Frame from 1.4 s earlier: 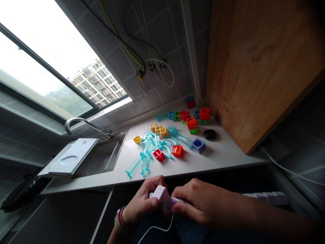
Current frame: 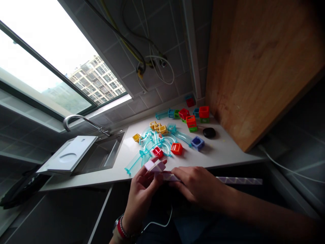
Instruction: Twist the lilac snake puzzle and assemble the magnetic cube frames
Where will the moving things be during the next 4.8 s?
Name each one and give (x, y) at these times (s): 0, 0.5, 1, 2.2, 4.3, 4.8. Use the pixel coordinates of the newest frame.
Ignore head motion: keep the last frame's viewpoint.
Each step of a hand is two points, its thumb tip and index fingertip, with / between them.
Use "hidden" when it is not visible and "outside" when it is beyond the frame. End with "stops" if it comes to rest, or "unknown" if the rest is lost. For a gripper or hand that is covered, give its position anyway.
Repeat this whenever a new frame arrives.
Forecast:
lilac snake puzzle: (174, 178) (176, 180) (173, 184) hidden hidden (181, 201)
left hand: (160, 175)/(159, 159) (167, 186)/(165, 163) (166, 185)/(177, 173) (196, 209)/(190, 199) unknown
right hand: (172, 184)/(175, 184) (175, 185)/(179, 187) (181, 183)/(178, 180) (169, 236)/(155, 189) (172, 199)/(161, 182) (166, 184)/(168, 188)

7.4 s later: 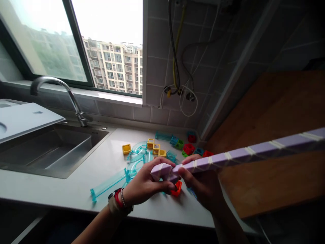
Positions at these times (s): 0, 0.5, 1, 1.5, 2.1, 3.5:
lilac snake puzzle: (211, 163) (178, 170) (181, 174) (181, 170) (186, 173) (187, 177)
left hand: (176, 187)/(173, 170) (165, 167)/(164, 155) (170, 170)/(171, 154) (168, 154)/(175, 157) (180, 169)/(179, 176) (186, 176)/(184, 157)
right hand: (180, 170)/(184, 167) (173, 177)/(177, 160) (177, 182)/(179, 165) (180, 177)/(182, 167) (188, 181)/(188, 170) (185, 184)/(187, 176)

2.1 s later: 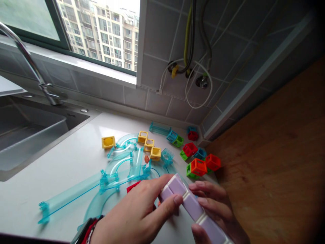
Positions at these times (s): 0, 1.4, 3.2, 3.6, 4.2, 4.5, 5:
lilac snake puzzle: (193, 207) (197, 220) (194, 216) (199, 237) (198, 237) (207, 233) (204, 235)
left hand: (184, 199)/(179, 205) (195, 218)/(190, 172) (158, 221)/(165, 168) (136, 226)/(156, 172) (139, 209)/(163, 178) (158, 207)/(174, 179) (173, 213)/(175, 192)
right hand: (195, 221)/(199, 205) (193, 242)/(196, 219) (199, 218)/(189, 200) unknown

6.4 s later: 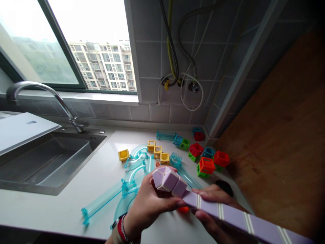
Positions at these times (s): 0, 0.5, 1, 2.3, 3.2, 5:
lilac snake puzzle: (211, 208) (194, 209) (200, 204) (209, 216) (209, 189) (194, 203)
left hand: (182, 207)/(174, 174) (183, 215)/(174, 178) (184, 214)/(168, 175) (170, 191)/(181, 185) (181, 204)/(178, 182) (177, 199)/(176, 190)

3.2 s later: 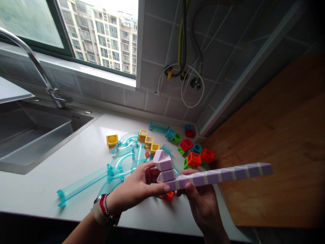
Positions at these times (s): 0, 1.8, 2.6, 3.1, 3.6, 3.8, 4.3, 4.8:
lilac snake puzzle: (198, 179) (183, 190) (188, 196) (196, 208) (207, 221) (214, 242) outside outside
left hand: (172, 190)/(170, 171) (167, 186)/(166, 178) (168, 180)/(175, 180) (174, 200)/(172, 209) (172, 241)/(158, 220) outside outside (172, 204)/(162, 196)
right hand: (187, 185)/(185, 174) (177, 197)/(180, 181) (175, 198)/(182, 185) (182, 218)/(186, 198) (186, 214)/(193, 201) (181, 224)/(189, 213) outside outside

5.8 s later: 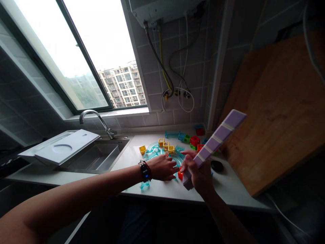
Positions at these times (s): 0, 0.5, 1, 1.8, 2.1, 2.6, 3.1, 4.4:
lilac snake puzzle: (206, 152) (215, 163) (206, 170) (205, 179) (196, 157) (200, 155) (203, 159) (202, 175)
left hand: (175, 177)/(173, 172) (183, 178)/(184, 162) (176, 163)/(174, 156) (171, 162)/(172, 161) (171, 158)/(168, 157) (175, 169)/(169, 159) (176, 167)/(169, 160) (170, 160)/(167, 156)
right hand: (187, 156)/(182, 154) (196, 156)/(188, 156) (175, 164)/(176, 157) (175, 186)/(172, 170) (176, 161)/(176, 160) (176, 160)/(175, 161) (175, 164)/(175, 161) (174, 167)/(171, 162)

